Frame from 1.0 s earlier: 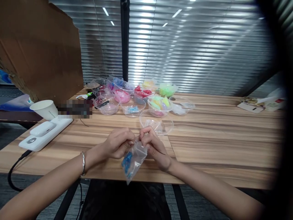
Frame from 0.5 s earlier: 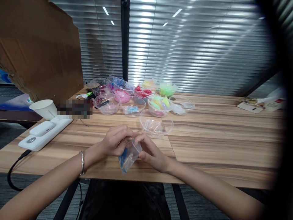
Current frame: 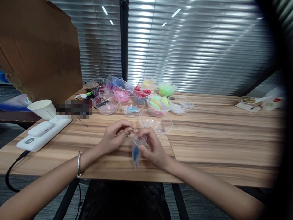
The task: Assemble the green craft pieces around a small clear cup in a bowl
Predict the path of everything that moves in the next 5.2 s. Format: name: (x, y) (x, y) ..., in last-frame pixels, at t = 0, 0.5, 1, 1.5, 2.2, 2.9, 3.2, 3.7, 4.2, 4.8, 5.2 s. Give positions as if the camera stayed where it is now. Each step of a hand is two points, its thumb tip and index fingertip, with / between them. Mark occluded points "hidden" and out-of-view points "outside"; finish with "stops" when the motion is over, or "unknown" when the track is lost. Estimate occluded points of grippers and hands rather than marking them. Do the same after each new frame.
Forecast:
small clear zip bag of blue pieces: (137, 152) (136, 146) (136, 147) (141, 145) (146, 147) (141, 146) (137, 142) (135, 142) (135, 143) (139, 144) (139, 146)
left hand: (131, 130)/(133, 129) (134, 130)/(134, 126) (133, 129)/(134, 126) (135, 129)/(136, 127) (134, 133)/(140, 128) (135, 136)/(138, 129) (135, 135)/(136, 128) (135, 135)/(136, 129) (135, 135)/(137, 131) (137, 138)/(141, 135) (134, 138)/(139, 138)
right hand: (137, 147)/(139, 138) (134, 146)/(141, 128) (135, 145)/(140, 129) (145, 130)/(139, 129) (146, 127)/(137, 129) (148, 131)/(137, 122) (148, 131)/(134, 120) (144, 131)/(134, 120) (140, 137)/(135, 121) (139, 137)/(138, 122) (138, 139)/(137, 125)

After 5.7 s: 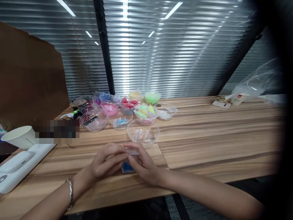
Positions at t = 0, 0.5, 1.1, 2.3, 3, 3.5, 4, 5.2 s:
left hand: (122, 159)/(127, 155) (122, 160)/(128, 156) (123, 160)/(127, 158) (126, 153)/(131, 148) stops
right hand: (129, 157)/(125, 145) (131, 159)/(128, 146) (130, 157)/(127, 145) (129, 151)/(127, 144) (130, 150)/(125, 142) (130, 146)/(125, 139) stops

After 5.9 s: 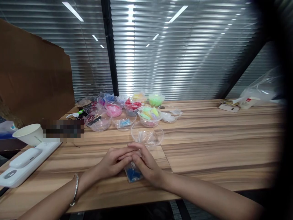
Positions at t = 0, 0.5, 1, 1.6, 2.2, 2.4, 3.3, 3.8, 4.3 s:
small clear zip bag of blue pieces: (133, 172) (133, 172) (131, 170) (129, 151) (125, 144) (128, 138) (129, 142) (129, 145) (128, 149)
left hand: (131, 158)/(138, 150) (129, 159)/(140, 155) (130, 154)/(136, 154) (122, 139)/(123, 138) (118, 134)/(119, 129) (128, 145)/(126, 149) (130, 156)/(128, 165) (127, 150)/(122, 161) (127, 153)/(125, 164)
right hand: (134, 156)/(129, 145) (131, 158)/(127, 145) (129, 162)/(124, 143) (127, 158)/(130, 137) (127, 150)/(127, 157) (131, 146)/(128, 152) (129, 150)/(128, 164) (129, 153)/(129, 165) (130, 151)/(129, 167)

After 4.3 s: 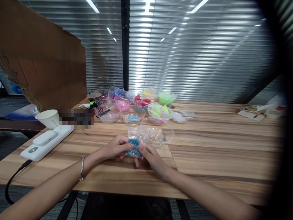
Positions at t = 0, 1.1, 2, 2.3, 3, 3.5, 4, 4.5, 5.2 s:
small clear zip bag of blue pieces: (136, 143) (135, 154) (136, 160) (138, 165) (131, 149) (137, 137) (137, 137) (139, 135) (137, 134)
left hand: (135, 146)/(131, 156) (135, 149)/(128, 156) (135, 152)/(126, 159) (136, 157)/(130, 163) (127, 140)/(122, 147) (137, 147)/(128, 157) (138, 144)/(127, 156) (136, 147)/(134, 156) (133, 144)/(129, 151)
right hand: (138, 145)/(135, 160) (137, 149)/(140, 159) (135, 154)/(134, 164) (137, 157)/(144, 163) (133, 153)/(133, 164) (137, 145)/(139, 157) (136, 145)/(136, 154) (138, 143)/(139, 157) (139, 144)/(136, 152)

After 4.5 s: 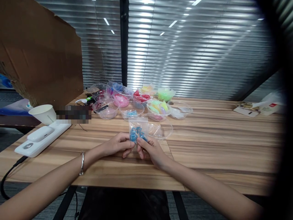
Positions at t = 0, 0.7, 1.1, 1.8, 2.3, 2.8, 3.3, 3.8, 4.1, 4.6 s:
small clear zip bag of blue pieces: (138, 130) (136, 129) (135, 131) (135, 139) (135, 145) (137, 134) (121, 115) (127, 117) stops
left hand: (135, 143)/(133, 151) (132, 140)/(128, 146) (132, 140)/(128, 148) (134, 143)/(126, 151) (132, 142)/(127, 149) (129, 142)/(123, 146) (123, 119)/(124, 124) (127, 122)/(126, 130) (128, 122)/(123, 132) (126, 122)/(125, 128)
right hand: (137, 139)/(138, 152) (138, 139)/(135, 147) (139, 143)/(140, 152) (134, 145)/(139, 164) (136, 141)/(137, 161) (134, 141)/(135, 159) (130, 146)/(131, 162) (130, 147)/(131, 163) (130, 147)/(130, 162) (133, 146)/(135, 125)

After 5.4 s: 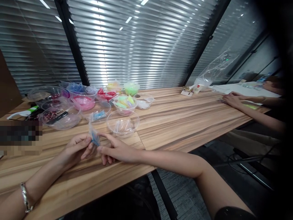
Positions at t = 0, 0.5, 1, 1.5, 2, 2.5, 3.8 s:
small clear zip bag of blue pieces: (94, 135) (95, 139) (93, 158) (104, 145) (100, 140) (92, 111) (92, 111)
empty clear plastic bowl: (63, 117) (63, 117) (63, 117) (63, 117) (63, 117) (66, 119) (89, 144)
left hand: (91, 139)/(89, 149) (98, 148)/(92, 158) (97, 133)/(94, 139) (105, 145)/(109, 142) (98, 140)/(99, 132) (71, 99)/(64, 91) (81, 168)/(85, 163)
right hand: (97, 150)/(96, 133) (99, 154)/(101, 130) (101, 169)/(88, 175) (103, 158)/(91, 149) (103, 157)/(95, 143) (106, 159)/(94, 141) (104, 169)/(85, 163)

